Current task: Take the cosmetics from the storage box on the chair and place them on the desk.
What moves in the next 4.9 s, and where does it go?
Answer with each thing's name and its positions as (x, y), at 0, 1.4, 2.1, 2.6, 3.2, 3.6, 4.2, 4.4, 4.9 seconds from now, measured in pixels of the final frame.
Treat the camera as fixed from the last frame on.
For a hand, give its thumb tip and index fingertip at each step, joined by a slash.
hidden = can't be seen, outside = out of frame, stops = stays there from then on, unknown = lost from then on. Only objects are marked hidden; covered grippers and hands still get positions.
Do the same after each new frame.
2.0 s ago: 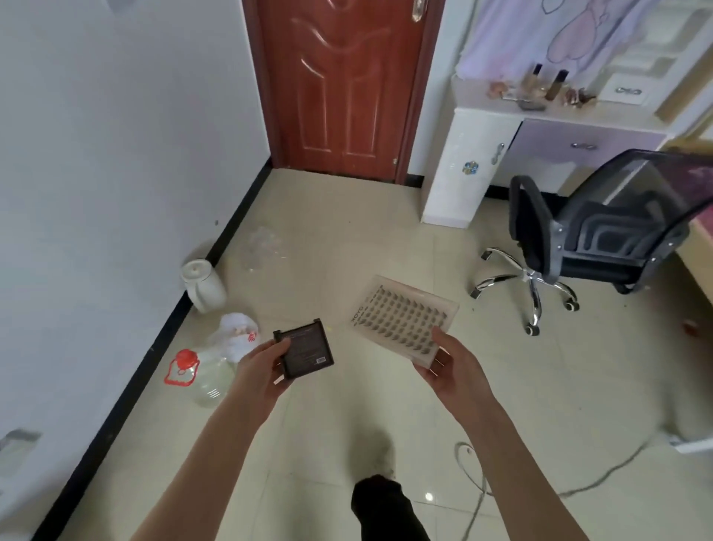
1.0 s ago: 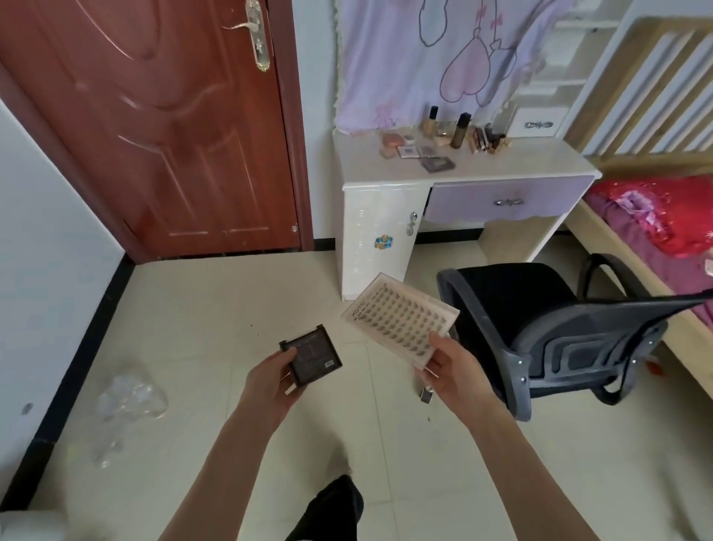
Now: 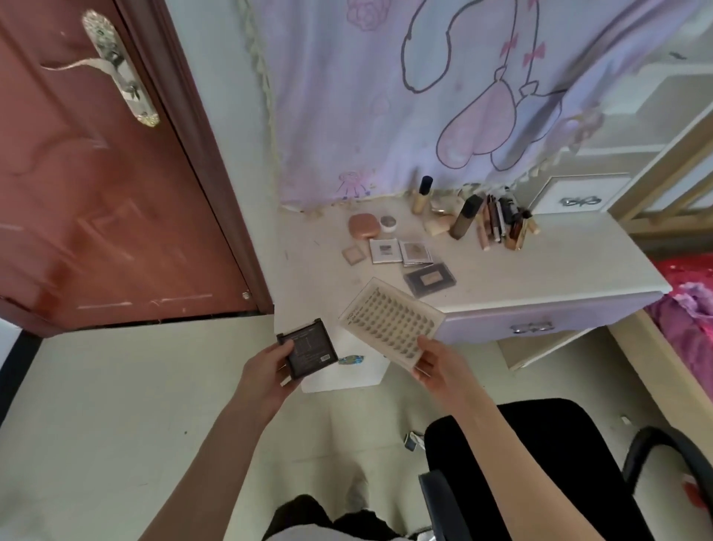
black square makeup palette: (309, 349) (328, 277) (328, 277) (328, 277) (328, 277) hidden hidden hidden hidden
clear false eyelash tray: (392, 321) (494, 195) (585, 222) (588, 219) (581, 181) hidden hidden hidden hidden
left hand: (294, 344)/(297, 339) (408, 243)/(407, 237) (485, 286)/(495, 260) (487, 280)/(495, 261) (442, 207)/(440, 184) (152, 273)/(118, 246) outside unknown
right hand: (414, 341)/(409, 337) (507, 231)/(500, 224) (574, 246)/(574, 245) (580, 245)/(573, 250) (477, 165)/(489, 149) (175, 217)/(168, 184) outside unknown

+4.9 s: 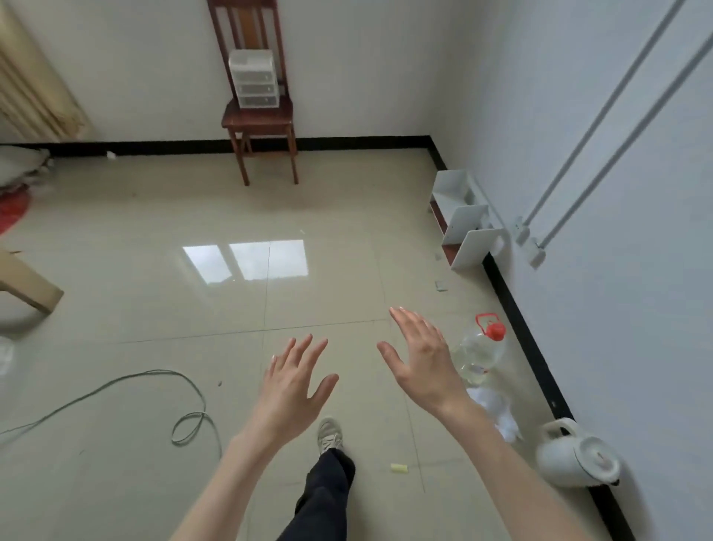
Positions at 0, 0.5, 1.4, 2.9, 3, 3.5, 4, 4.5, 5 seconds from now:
left hand: (332, 369)/(323, 331) (279, 196)/(272, 177) (255, 77)/(247, 68) (246, 67)/(246, 75) (246, 73)/(247, 83) (247, 86)/(254, 90) (244, 95)/(254, 103) (247, 98)/(254, 103) (249, 88)/(251, 89)
right hand: (379, 340)/(390, 304) (317, 176)/(324, 156) (278, 63)/(283, 51) (254, 59)/(252, 51) (255, 66)/(254, 56) (259, 72)/(257, 63) (259, 71)/(256, 62) (258, 70)/(256, 61) (258, 86)/(259, 87)

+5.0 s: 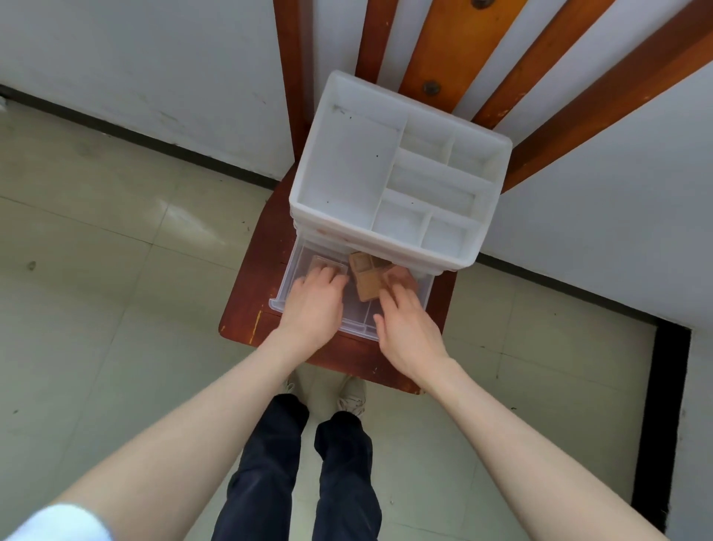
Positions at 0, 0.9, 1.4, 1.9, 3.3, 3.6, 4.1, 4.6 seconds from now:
small clear pink eyeshadow palette: (326, 267) (338, 264) (345, 267) (307, 305) (309, 276) (369, 320) outside hidden
small pink blush compact: (399, 278) (385, 276) (374, 291) (379, 332) (452, 336) (478, 414) outside hidden
tan multi-shade makeup palette: (368, 276) (364, 272) (359, 274) (352, 323) (446, 314) (451, 394) outside hidden
left hand: (339, 286)/(347, 268) (332, 266)/(325, 266) (333, 268)/(322, 266) (283, 299)/(293, 301) (289, 276)/(303, 272) (362, 320)/(355, 325) unknown
right hand: (376, 309)/(378, 281) (369, 289)/(388, 278) (360, 301)/(368, 293) (363, 342)/(359, 336) (432, 326)/(428, 315) (459, 429)/(456, 392) unknown

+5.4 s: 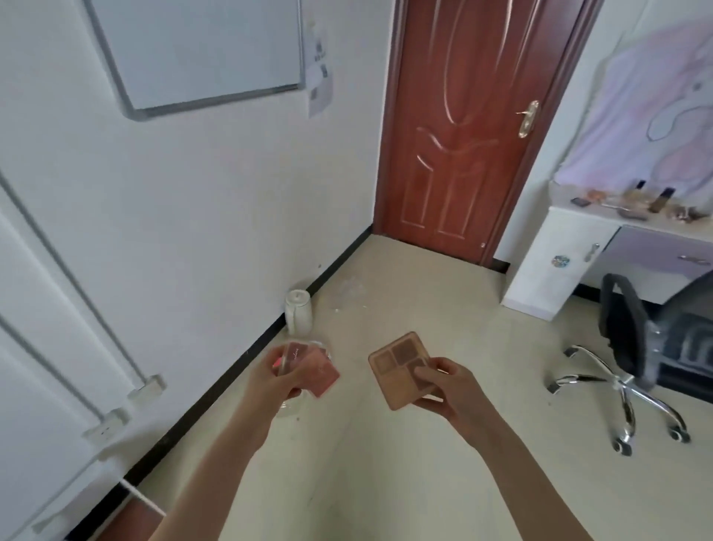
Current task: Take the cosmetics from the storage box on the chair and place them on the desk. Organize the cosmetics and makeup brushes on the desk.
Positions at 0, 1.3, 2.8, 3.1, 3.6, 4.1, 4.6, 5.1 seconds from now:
small clear pink eyeshadow palette: (294, 359) (523, 197) (582, 192) (569, 196) stops
small pink blush compact: (317, 373) (529, 205) (587, 198) (574, 201) stops
tan multi-shade makeup palette: (402, 370) (572, 202) (613, 203) (602, 211) stops
left hand: (318, 365)/(311, 351) (529, 195)/(521, 198) (590, 191)/(580, 193) (577, 194)/(566, 197) (577, 195)/(559, 193) (579, 195)/(560, 194) (601, 192)/(592, 187) (635, 210)/(629, 205)
right hand: (414, 372)/(412, 369) (579, 203)/(575, 206) (616, 206)/(616, 204) (609, 211)/(608, 212) (609, 205)/(610, 212) (615, 198)/(615, 204) (630, 192)/(626, 194) (647, 214)/(639, 212)

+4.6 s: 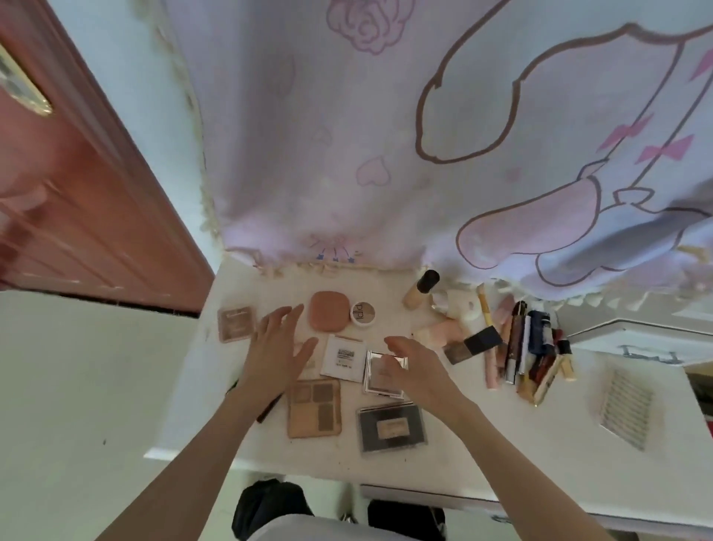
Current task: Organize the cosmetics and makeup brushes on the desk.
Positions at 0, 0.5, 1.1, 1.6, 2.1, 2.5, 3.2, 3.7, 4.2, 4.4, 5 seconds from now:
dark gray mirrored powder compact: (391, 427) (391, 427) (424, 423) (525, 463) (603, 478) (603, 346) (551, 319) (505, 379) (472, 373) (450, 370) (392, 360)
left hand: (314, 338)/(299, 303) (398, 410)/(388, 377) (417, 452)/(411, 422) (535, 481)/(539, 446) (578, 458)/(616, 480) (577, 344)/(560, 338) (546, 324)/(563, 303) (495, 373)/(533, 380) (476, 339)/(472, 337) (456, 326)/(458, 318) (400, 313)/(401, 286)
right hand: (384, 352)/(384, 334) (426, 424)/(414, 389) (429, 431)/(433, 399) (538, 427)/(537, 370) (607, 442)/(568, 419) (637, 336)/(609, 331) (571, 327)/(522, 279) (516, 381)/(479, 347) (496, 391)/(478, 349) (476, 394)/(462, 349) (418, 337)/(411, 342)

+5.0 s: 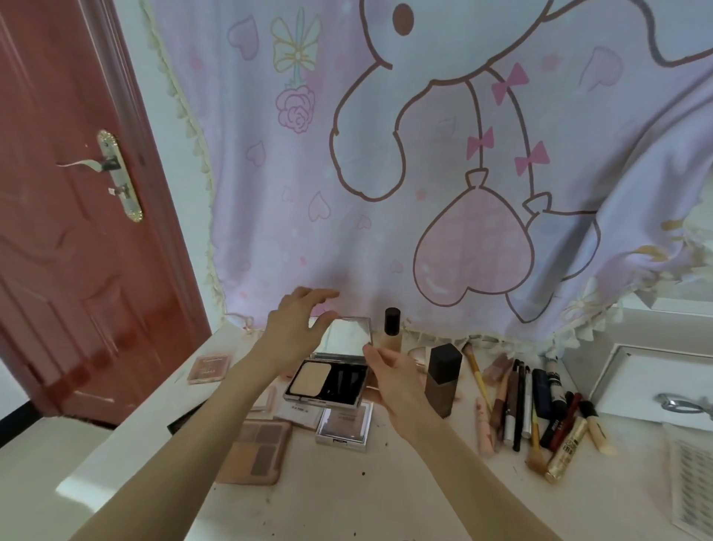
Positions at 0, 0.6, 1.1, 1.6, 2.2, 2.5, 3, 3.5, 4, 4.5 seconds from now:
dark gray mirrored powder compact: (332, 368) (274, 320) (265, 308) (258, 312) (258, 313) (252, 318) stops
silver square compact: (344, 424) (344, 424) (344, 424) (344, 424) (344, 424) (344, 424) (344, 424) (351, 422) (367, 396) (368, 387)
left hand: (335, 308)/(339, 288) (289, 342)/(242, 307) (272, 335)/(241, 308) (268, 332)/(235, 296) (268, 335)/(234, 307) (265, 325)/(234, 300) (297, 391)/(306, 372) (338, 425)/(332, 399) (375, 414)/(371, 375) (363, 402)/(387, 380)
right hand: (363, 348)/(354, 351) (299, 309)/(284, 317) (279, 310)/(270, 307) (275, 309)/(272, 313) (275, 307)/(276, 319) (284, 308)/(279, 313) (333, 380)/(329, 369) (342, 435)/(344, 396) (365, 402)/(349, 387) (391, 373)/(354, 377)

